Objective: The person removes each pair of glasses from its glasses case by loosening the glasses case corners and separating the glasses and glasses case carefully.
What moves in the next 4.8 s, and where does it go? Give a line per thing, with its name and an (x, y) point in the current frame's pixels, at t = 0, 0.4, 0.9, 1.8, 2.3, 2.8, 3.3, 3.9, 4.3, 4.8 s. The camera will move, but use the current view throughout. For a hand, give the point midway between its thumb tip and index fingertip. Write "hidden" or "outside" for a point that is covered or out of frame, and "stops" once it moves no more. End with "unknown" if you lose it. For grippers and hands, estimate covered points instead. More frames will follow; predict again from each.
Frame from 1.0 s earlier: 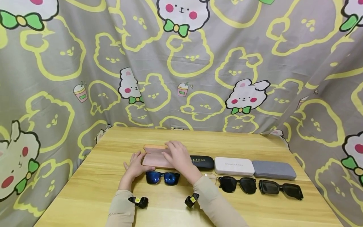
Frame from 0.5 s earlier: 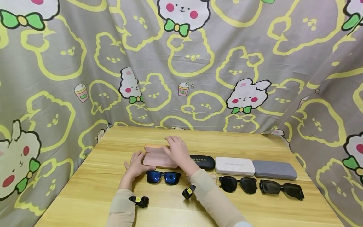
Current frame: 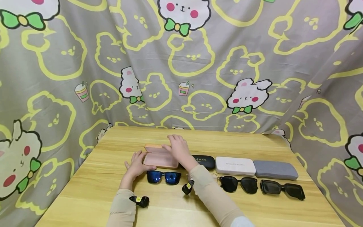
right hand: (164, 141) (164, 142) (164, 144) (162, 149) (161, 150) (160, 152) (160, 154) (160, 157) (160, 160) (160, 162)

